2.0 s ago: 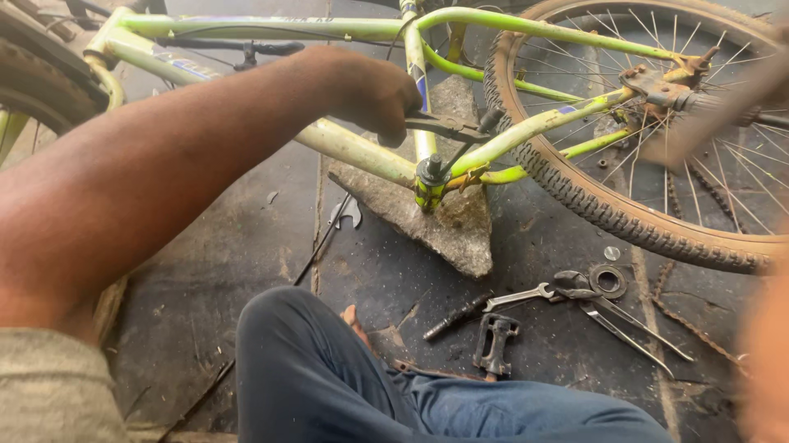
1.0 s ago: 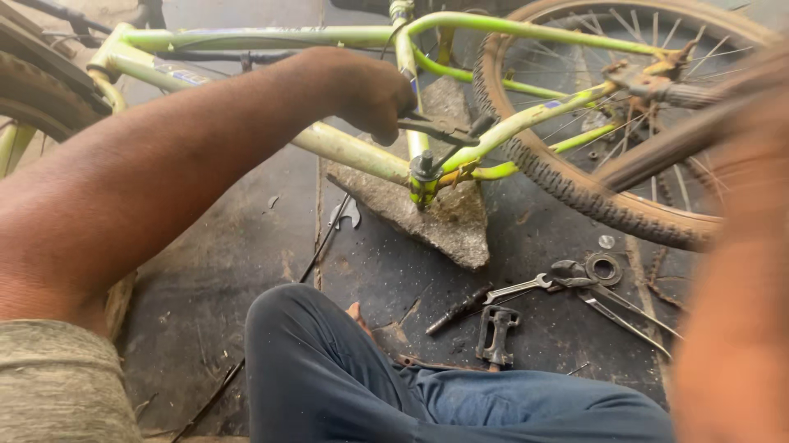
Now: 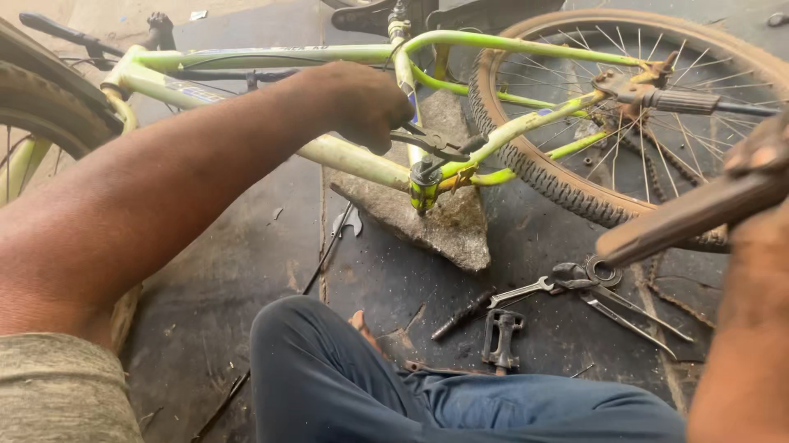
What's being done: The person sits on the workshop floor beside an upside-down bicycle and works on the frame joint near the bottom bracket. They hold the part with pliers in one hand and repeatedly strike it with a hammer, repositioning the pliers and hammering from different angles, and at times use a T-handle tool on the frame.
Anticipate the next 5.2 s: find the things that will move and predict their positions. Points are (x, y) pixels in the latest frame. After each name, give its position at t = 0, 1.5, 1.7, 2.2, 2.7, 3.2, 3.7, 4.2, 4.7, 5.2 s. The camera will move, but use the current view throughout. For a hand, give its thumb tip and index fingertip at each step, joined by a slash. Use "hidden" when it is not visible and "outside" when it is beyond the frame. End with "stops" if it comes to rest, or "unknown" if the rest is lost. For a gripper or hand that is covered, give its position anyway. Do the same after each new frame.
wooden-handled hammer: (721, 203) (615, 238) (615, 238) (610, 235) (662, 217) (607, 208) (586, 234) (505, 335) (506, 385) (506, 385)
pliers gripping a T-handle punch: (428, 141) (425, 137) (428, 141) (427, 139) (434, 147) (430, 143) (437, 147) (375, 141) (364, 184) (375, 188)
left hand: (375, 142)/(383, 132) (367, 135)/(375, 130) (369, 136)/(381, 130) (367, 134)/(379, 125) (377, 144)/(386, 134) (373, 147)/(383, 137) (385, 145)/(406, 127) (400, 181)/(384, 166) (399, 194)/(400, 191) (410, 206)/(409, 194)
right hand: (701, 136)/(723, 113) (597, 217)/(594, 219) (593, 218)/(592, 219) (592, 218)/(590, 219) (639, 207)/(642, 202) (579, 212)/(593, 189) (555, 219)/(560, 210) (499, 359)/(528, 322) (489, 221)/(500, 202) (460, 155)/(477, 165)

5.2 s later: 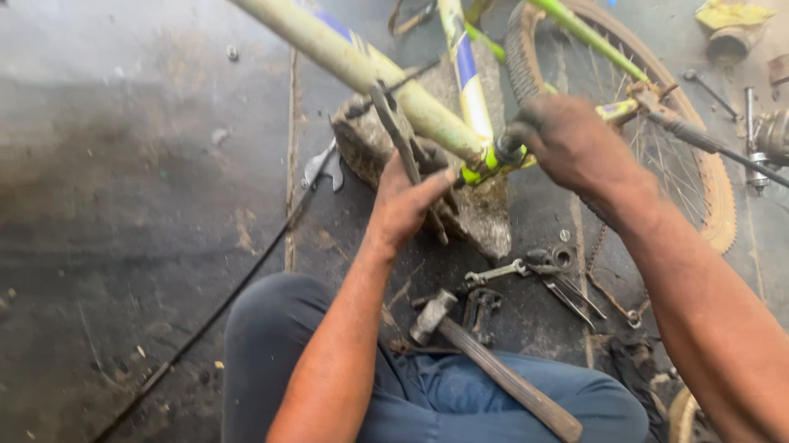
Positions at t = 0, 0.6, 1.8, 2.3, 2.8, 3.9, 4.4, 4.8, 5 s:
pliers gripping a T-handle punch: (401, 141) (398, 149) (407, 139) (447, 77) (450, 132) hidden hidden (454, 368) (454, 346)
lime green bicycle: (481, 129) (481, 129) (481, 129) (483, 112) (488, 148) (521, 141) stops
left hand: (449, 175)/(438, 159) (443, 178)/(431, 159) (430, 183)/(413, 178) (435, 129)/(414, 89) (440, 167)/(420, 147) (446, 161)/(430, 126) (422, 312)/(404, 271) (443, 428)/(435, 350) (420, 385)/(428, 325)
right hand: (513, 130)/(520, 144) (513, 147)/(519, 143) (525, 239)/(532, 197) (552, 182)/(613, 150) (573, 221)/(615, 202) (594, 239)/(649, 221) (547, 259)/(551, 228) (469, 333)/(461, 315) (476, 321)/(469, 298)

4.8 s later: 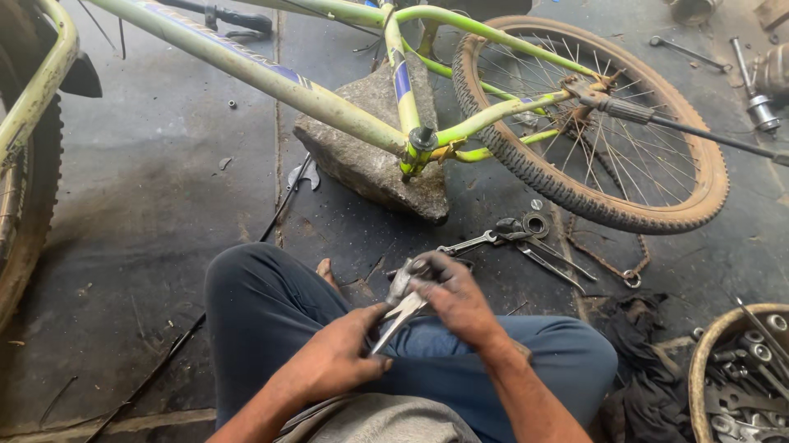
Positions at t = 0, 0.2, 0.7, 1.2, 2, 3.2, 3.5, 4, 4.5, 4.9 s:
wooden-handled hammer: (447, 315) (445, 314) (439, 311) (435, 309) (503, 162) (528, 229) (524, 228) (533, 219) (507, 149) (657, 123)
pliers gripping a T-handle punch: (399, 314) (401, 298) (379, 130) (393, 127) (404, 131) (395, 123) (396, 125) (402, 120) stops
left hand: (388, 362)/(386, 303) (376, 334)/(379, 282) (342, 161)/(334, 133) (350, 154)/(339, 123) (351, 133)/(347, 119) (335, 148)/(340, 121) (340, 145)/(343, 123) (341, 136)/(349, 115) stops
right hand: (408, 282)/(403, 270) (414, 271)/(410, 256) (425, 319)/(439, 300) (423, 319)/(434, 300) (485, 174)/(516, 140) (513, 219)/(511, 215) (510, 222)/(507, 216) (517, 213)/(514, 203) (493, 153)/(501, 142) (633, 78)/(699, 7)

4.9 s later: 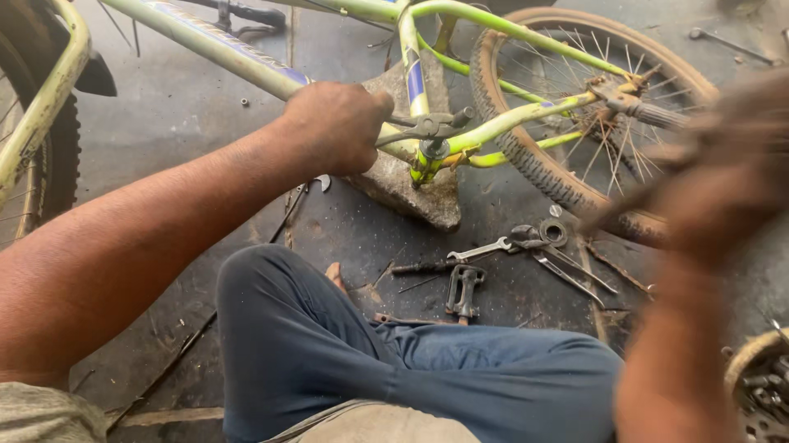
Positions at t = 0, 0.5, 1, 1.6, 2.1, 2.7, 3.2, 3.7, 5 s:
wooden-handled hammer: (703, 160) (709, 158) (615, 176) (511, 181) (525, 189) (524, 245) (478, 317) (486, 323) (486, 323)
pliers gripping a T-handle punch: (419, 128) (423, 134) (412, 137) (414, 129) (414, 129) (370, 106) (312, 136) (339, 136) (338, 130)
left hand: (357, 143)/(366, 123) (362, 145)/(370, 125) (364, 141)/(376, 123) (359, 130)/(371, 115) (357, 127)/(364, 113) (340, 138)/(337, 121) (349, 146)/(349, 142) (374, 148)/(375, 143) (377, 153)/(377, 147)
right hand: (675, 98)/(760, 18) (626, 123)/(681, 66) (542, 160)/(575, 121) (495, 198)/(537, 162) (504, 210)/(529, 189) (507, 257)/(527, 234) (461, 321)/(475, 306) (462, 152)/(462, 152) (449, 147)/(455, 148)

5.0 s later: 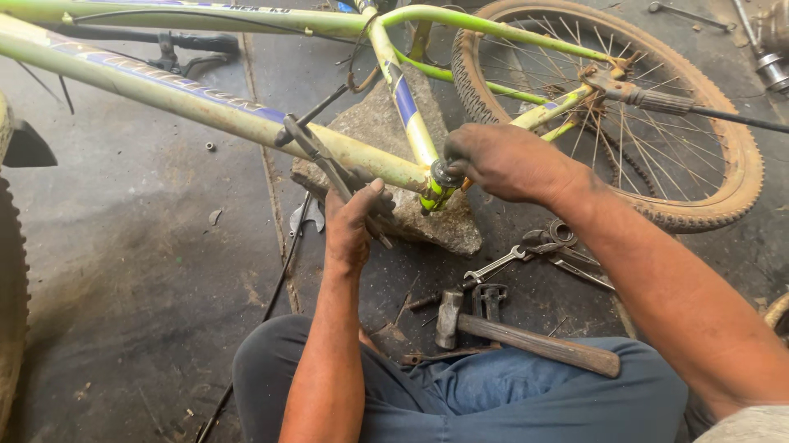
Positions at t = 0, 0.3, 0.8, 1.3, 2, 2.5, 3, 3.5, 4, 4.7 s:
wooden-handled hammer: (518, 338) (518, 338) (502, 330) (495, 325) (515, 323) (571, 170) (551, 176) (560, 185) (615, 207) (485, 282)
pliers gripping a T-handle punch: (325, 166) (327, 165) (406, 169) (424, 156) (429, 159) (435, 158) (434, 161) (429, 161) (432, 165) (293, 219)
left hand: (375, 185)/(370, 176) (375, 186)/(368, 175) (380, 217)/(361, 185) (378, 200)/(368, 172) (374, 205)/(370, 176) (379, 194)/(376, 168) (375, 193)/(373, 171) (381, 187)/(378, 162) (374, 192)/(373, 168) (264, 250)/(260, 230)
right hand: (452, 167)/(457, 165) (450, 166)/(463, 157) (467, 325)/(471, 310) (461, 320)/(463, 310) (468, 324)/(476, 302) (524, 161)/(527, 149) (507, 186)/(522, 138) (504, 197)/(538, 142) (551, 190)/(564, 153) (454, 289)/(464, 266)

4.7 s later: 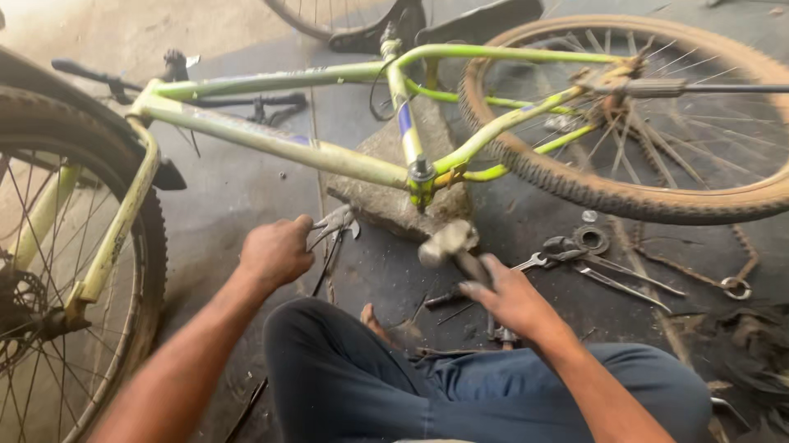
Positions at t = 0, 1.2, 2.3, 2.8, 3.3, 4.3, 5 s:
wooden-handled hammer: (481, 277) (481, 326) (499, 334) (500, 332) (518, 247) (549, 209) (523, 178)
pliers gripping a T-handle punch: (329, 225) (364, 173) (388, 173) (392, 169) (406, 172) stops
left hand: (305, 248)/(304, 233) (392, 199)/(381, 194) (376, 216)/(367, 179) (360, 206)/(359, 185) (367, 204)/(369, 187) (365, 196)/(367, 183) (357, 188)/(361, 177)
right hand: (467, 290)/(483, 271) (434, 168)/(448, 160) (484, 348)/(494, 322) (475, 338)/(482, 320) (515, 269)/(514, 246) (535, 200)/(543, 180) (493, 195)/(505, 183)

